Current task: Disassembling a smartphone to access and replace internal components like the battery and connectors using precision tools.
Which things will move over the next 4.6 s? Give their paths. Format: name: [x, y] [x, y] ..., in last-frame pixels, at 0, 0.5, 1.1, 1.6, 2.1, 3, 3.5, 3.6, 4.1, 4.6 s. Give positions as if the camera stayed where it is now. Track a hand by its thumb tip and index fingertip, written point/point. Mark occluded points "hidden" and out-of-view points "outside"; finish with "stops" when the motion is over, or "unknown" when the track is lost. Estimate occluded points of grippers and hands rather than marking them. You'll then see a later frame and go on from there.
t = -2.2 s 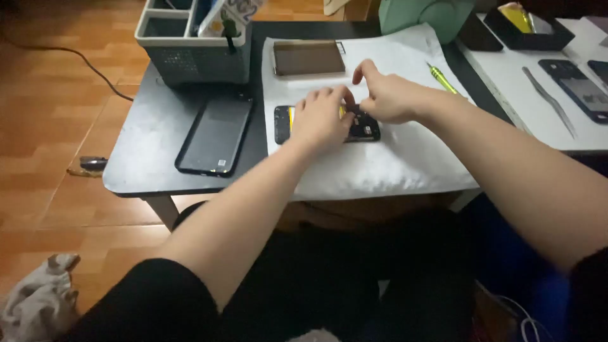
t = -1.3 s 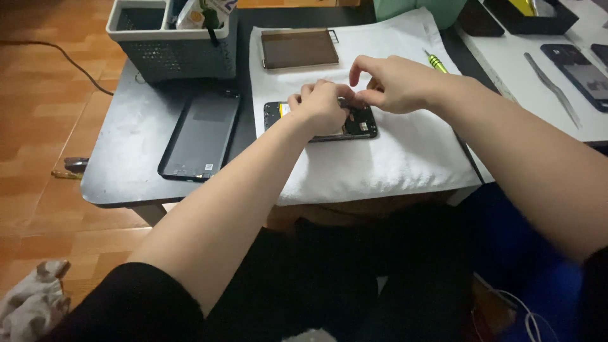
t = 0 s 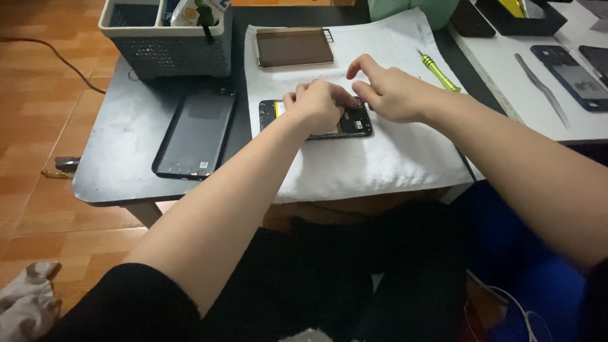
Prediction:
thin silver precision screwdriver: [362, 93] [390, 83] [400, 97] [402, 96] [402, 96] [403, 95] [402, 97] [402, 98] [401, 96] [399, 89]
left hand: [335, 106]/[358, 110] [360, 109]/[356, 114] [347, 111]/[349, 97] [349, 98]/[341, 95] [293, 89]/[304, 72] [274, 41]/[283, 48] [264, 60]/[276, 59] [266, 55]/[270, 56] [266, 60]/[283, 54] [273, 52]/[264, 43]
right hand: [358, 84]/[352, 82] [379, 83]/[375, 74] [388, 93]/[387, 91] [391, 92]/[387, 94] [390, 91]/[385, 94] [391, 90]/[386, 93] [391, 93]/[385, 97] [390, 93]/[384, 96] [388, 93]/[385, 92] [383, 85]/[385, 97]

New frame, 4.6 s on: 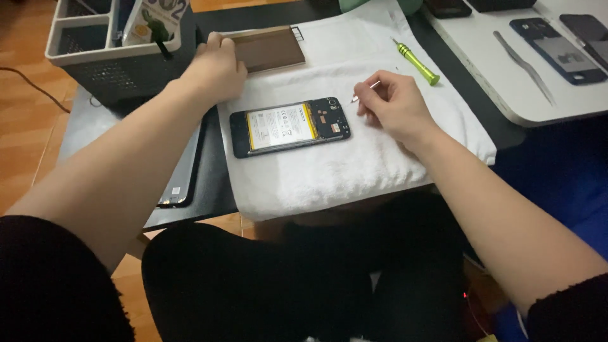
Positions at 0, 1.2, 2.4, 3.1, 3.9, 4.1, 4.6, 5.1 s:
thin silver precision screwdriver: [371, 88] [342, 100] [331, 107] [328, 112] [332, 109] stops
left hand: [240, 61]/[230, 52] [308, 104]/[309, 102] [330, 112]/[313, 104] [335, 120]/[314, 106] [314, 119]/[333, 119] [316, 117]/[335, 120] [308, 121]/[336, 125] [335, 119]/[333, 123]
right hand: [354, 86]/[358, 99] [335, 108]/[348, 120] [338, 115]/[337, 110] [335, 117]/[318, 106] [338, 106]/[340, 97] [340, 107]/[341, 98] [335, 112]/[332, 100] [334, 107]/[334, 107]

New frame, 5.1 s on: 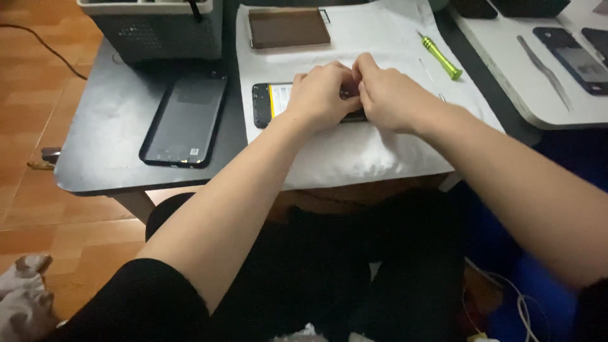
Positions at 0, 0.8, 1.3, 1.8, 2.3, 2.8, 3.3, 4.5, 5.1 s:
left hand: [359, 98]/[356, 102] [357, 99]/[358, 102] [347, 97]/[357, 106] [349, 98]/[359, 105] [348, 95]/[359, 106] [346, 96]/[359, 103] stops
right hand: [362, 84]/[361, 85] [362, 75]/[381, 94] [369, 79]/[379, 86] [362, 85]/[381, 88] [372, 94]/[376, 93] [358, 89]/[367, 82] [360, 77]/[366, 73] [364, 87]/[365, 88] [355, 88]/[352, 76]

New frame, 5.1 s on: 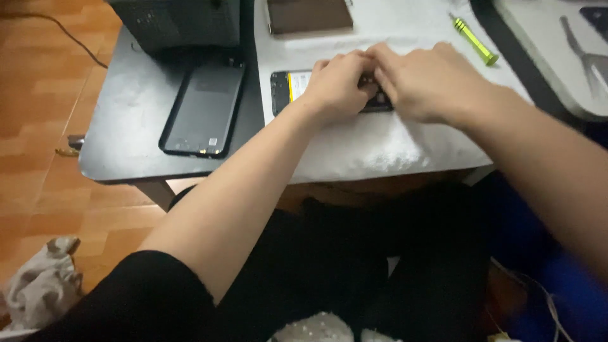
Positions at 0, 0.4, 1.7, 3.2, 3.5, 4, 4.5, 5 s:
thin silver precision screwdriver: [377, 70] [386, 68] [383, 69] [390, 71] [413, 69] [426, 76] stops
left hand: [365, 85]/[377, 84] [365, 86]/[383, 91] [365, 84]/[383, 93] [373, 92]/[381, 98] [378, 89]/[384, 96] [382, 76]/[378, 78] [365, 90]/[377, 87] [373, 89]/[381, 88]
right hand: [380, 74]/[375, 62] [392, 82]/[380, 51] [393, 74]/[385, 67] [400, 77]/[388, 73] [425, 65]/[411, 55] [427, 75]/[422, 57] [428, 78]/[421, 61] [429, 78]/[420, 63]

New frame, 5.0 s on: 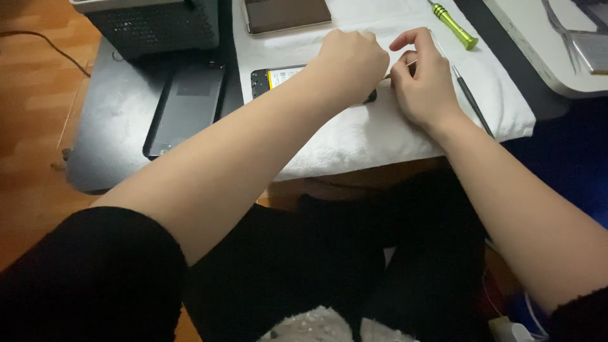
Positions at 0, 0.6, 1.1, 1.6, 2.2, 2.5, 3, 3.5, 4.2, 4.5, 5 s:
thin silver precision screwdriver: [405, 66] [400, 70] [404, 62] [401, 63] [388, 68] [388, 72] [380, 76] [372, 75] [373, 82] stops
left hand: [354, 82]/[362, 80] [349, 83]/[358, 68] [258, 36]/[257, 39] [250, 34]/[250, 29] [329, 58]/[329, 53] [345, 74]/[339, 52] [343, 75]/[340, 57] [344, 76]/[338, 56] [364, 92]/[351, 52] [363, 93]/[364, 61] [363, 94]/[361, 72]
right hand: [404, 67]/[394, 53] [402, 67]/[394, 53] [394, 59]/[400, 45] [389, 63]/[398, 46] [377, 58]/[394, 76] [375, 64]/[396, 82] [378, 64]/[413, 82] [370, 71]/[383, 84] [370, 75]/[385, 79] [375, 79]/[381, 79] [378, 84]/[375, 81]

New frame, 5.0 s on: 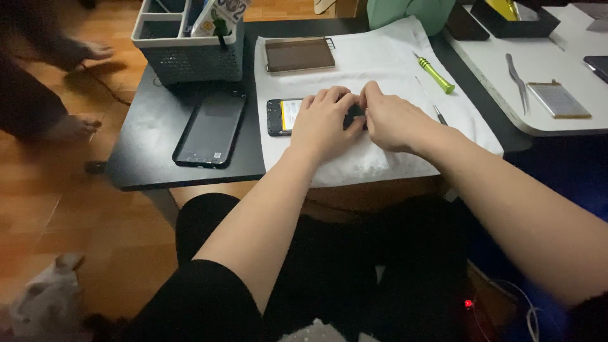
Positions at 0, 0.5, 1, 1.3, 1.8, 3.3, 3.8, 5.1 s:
left hand: [360, 122]/[359, 105] [359, 121]/[363, 117] [351, 127]/[362, 128] [354, 121]/[366, 125] stops
right hand: [371, 113]/[369, 111] [372, 107]/[376, 107] [369, 111]/[372, 101] [369, 100]/[369, 94] [367, 103]/[373, 102] [371, 110]/[361, 88] [371, 105]/[367, 102] [375, 104]/[374, 116]

